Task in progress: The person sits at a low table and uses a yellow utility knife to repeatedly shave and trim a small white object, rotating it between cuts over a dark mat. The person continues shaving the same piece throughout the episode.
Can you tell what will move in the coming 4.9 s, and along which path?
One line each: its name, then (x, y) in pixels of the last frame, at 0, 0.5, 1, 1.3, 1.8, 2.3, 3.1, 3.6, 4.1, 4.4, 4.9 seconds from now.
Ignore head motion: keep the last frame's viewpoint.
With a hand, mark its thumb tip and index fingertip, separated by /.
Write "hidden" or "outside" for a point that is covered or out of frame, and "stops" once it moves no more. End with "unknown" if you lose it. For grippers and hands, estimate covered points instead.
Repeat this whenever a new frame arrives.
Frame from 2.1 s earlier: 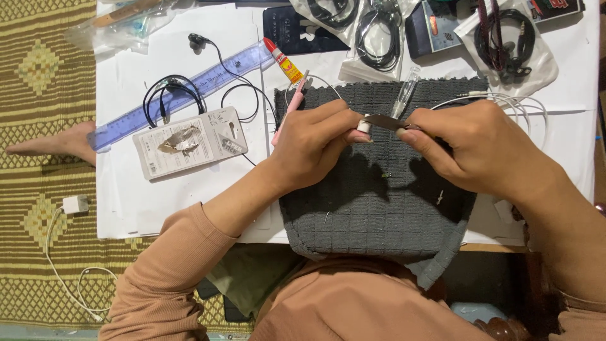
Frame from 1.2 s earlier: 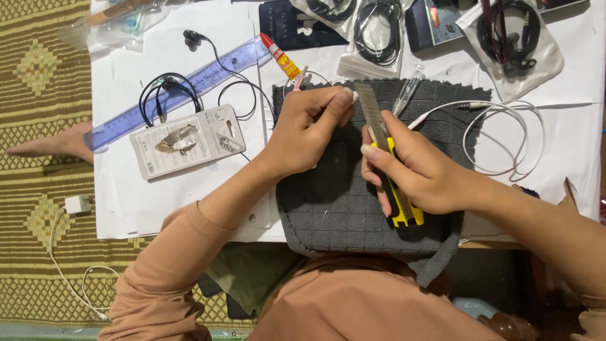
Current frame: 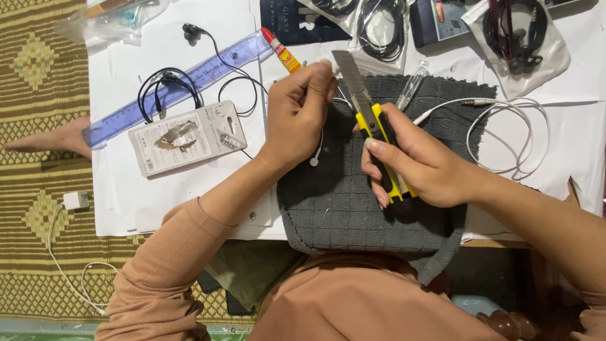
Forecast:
yellow utility knife: (373, 128) (373, 130) (375, 126) (378, 126) (378, 129) (388, 119) (390, 122) (399, 115) (392, 125) stops
small white earbud piece with wire: (332, 69) (333, 74) (343, 81) (347, 79) (347, 80) (350, 77) (347, 85) (344, 69) (337, 68) stops
left hand: (326, 70)/(327, 106) (328, 76)/(324, 112) (343, 85)/(332, 121) (340, 79)/(344, 106) (339, 81)/(347, 84) (344, 87)/(352, 78) (348, 93)/(350, 86) (338, 81)/(350, 67) (332, 79)/(344, 63) stops
right hand: (373, 148)/(361, 139) (371, 147)/(371, 148) (373, 145)/(369, 142) (376, 144)/(369, 142) (376, 145)/(357, 136) (388, 131)/(373, 132) (388, 136)/(388, 103) (402, 126)/(379, 124) (396, 142)/(387, 146) (397, 140)/(382, 143) (397, 139)/(382, 142)

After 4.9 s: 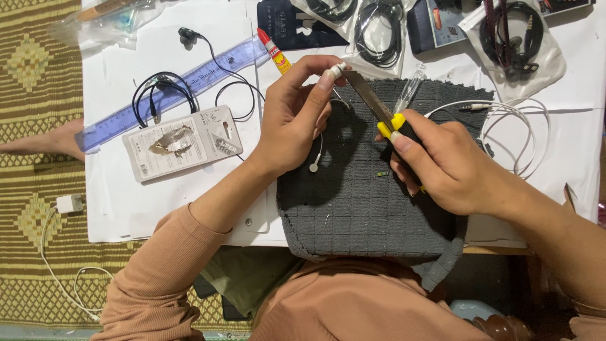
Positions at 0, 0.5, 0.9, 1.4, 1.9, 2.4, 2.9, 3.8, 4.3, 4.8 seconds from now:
yellow utility knife: (393, 128) (394, 130) (394, 132) (393, 133) (392, 137) (390, 136) (392, 131) (388, 139) (392, 147) (413, 131)
small white earbud piece with wire: (336, 71) (340, 75) (342, 80) (343, 77) (345, 88) (346, 89) (344, 84) (339, 83) (343, 93) (356, 105)
left hand: (332, 80)/(344, 65) (339, 85)/(345, 76) (340, 87)/(343, 90) (343, 86)/(343, 109) (342, 96)/(335, 122) (345, 99)/(337, 126) (342, 94)/(339, 117) (331, 82)/(335, 112) (336, 86)/(340, 113) (353, 98)/(342, 117)
right hand: (397, 142)/(382, 145) (397, 141)/(390, 143) (396, 142)/(395, 150) (399, 137)/(387, 154) (394, 144)/(390, 159) (392, 143)/(389, 156) (391, 148)/(394, 125) (390, 145)/(372, 140) (384, 155)/(371, 156) (388, 143)/(390, 132)

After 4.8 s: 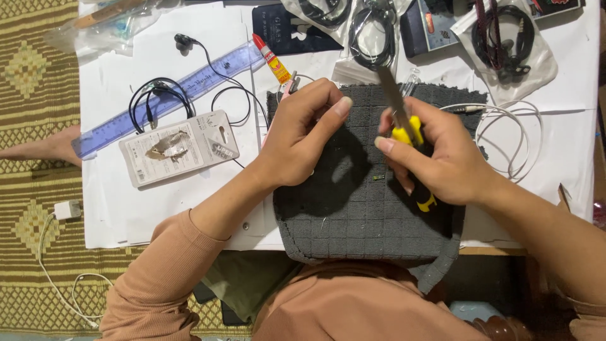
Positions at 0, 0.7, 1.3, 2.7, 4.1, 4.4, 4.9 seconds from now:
yellow utility knife: (406, 135) (404, 121) (396, 127) (387, 146) (386, 158) stops
small white earbud piece with wire: (349, 112) (367, 127) (363, 130) (342, 96) (353, 104) (353, 111) (355, 113)
left hand: (346, 105)/(336, 123) (361, 122)/(358, 136) (360, 124)/(355, 140) (333, 93)/(351, 99) (353, 113)/(358, 125) (354, 118)/(350, 135) (355, 121)/(351, 137)
right hand: (382, 148)/(384, 137) (375, 138)/(377, 127) (369, 138)/(369, 125) (382, 133)/(373, 133) (371, 166)/(358, 150) (369, 166)/(362, 156) (367, 168)/(364, 154)

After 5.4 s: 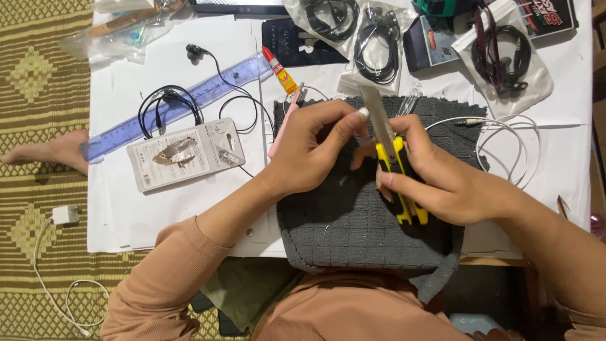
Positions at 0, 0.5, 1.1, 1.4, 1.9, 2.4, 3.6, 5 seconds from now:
yellow utility knife: (391, 155) (385, 147) (386, 152) (382, 145) (381, 145) (383, 149) (383, 143) (382, 159)
small white earbud piece with wire: (364, 112) (345, 95) (359, 121) (355, 109) (350, 108) (345, 98) (366, 110) (333, 93)
left hand: (359, 121)/(362, 138) (342, 99)/(343, 124) (352, 128)/(345, 150) (350, 114)/(346, 140) (348, 111)/(341, 137) (345, 104)/(333, 135) (361, 114)/(346, 141) (322, 86)/(328, 115)
right hand: (388, 177)/(376, 132) (382, 166)/(366, 126) (378, 165)/(377, 158) (385, 160)/(366, 145) (380, 163)/(372, 155) (382, 159)/(369, 160) (379, 158)/(380, 147) (384, 163)/(364, 168)

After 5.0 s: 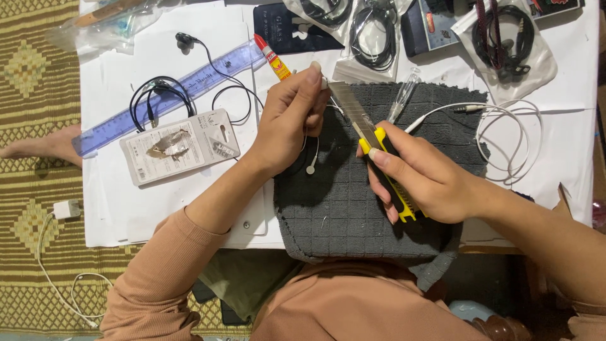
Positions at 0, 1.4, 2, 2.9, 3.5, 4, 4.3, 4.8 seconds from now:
yellow utility knife: (376, 150) (379, 150) (377, 137) (373, 144) (372, 143) (373, 140) (377, 142) (377, 138)
small white earbud piece with wire: (323, 82) (327, 84) (343, 89) (342, 99) (339, 98) (337, 87) (352, 109) (354, 97)
left hand: (311, 75)/(320, 106) (323, 85)/(319, 117) (338, 89)/(332, 121) (339, 100)/(330, 128) (337, 100)/(328, 130) (333, 89)/(326, 120) (348, 114)/(340, 136) (349, 99)/(341, 133)
right hand: (377, 154)/(358, 160) (378, 156)/(368, 163) (375, 144)/(362, 148) (370, 152)/(361, 155) (369, 150)/(360, 155) (371, 146)/(360, 153) (374, 147)/(367, 155) (376, 156)/(356, 144)

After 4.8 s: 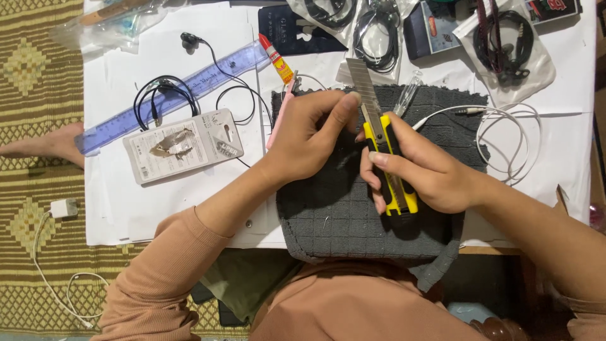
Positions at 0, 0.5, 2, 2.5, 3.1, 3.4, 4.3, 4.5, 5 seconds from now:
small white earbud piece with wire: (359, 99) hidden hidden hidden hidden hidden hidden hidden (340, 111)
left hand: (353, 100)/(345, 133) (353, 102)/(338, 137) (346, 102)/(330, 142) (351, 113)/(335, 149) (351, 114)/(334, 151) (348, 109)/(328, 150) (345, 106)/(325, 154) (345, 109)/(322, 154) (349, 116)/(328, 157)
right hand: (379, 157)/(359, 144) (372, 158)/(366, 152) (374, 155)/(363, 154) (377, 155)/(365, 154) (375, 156)/(365, 157) (375, 154)/(364, 155) (373, 158)/(362, 159) (376, 159)/(364, 162) (377, 166)/(380, 153)

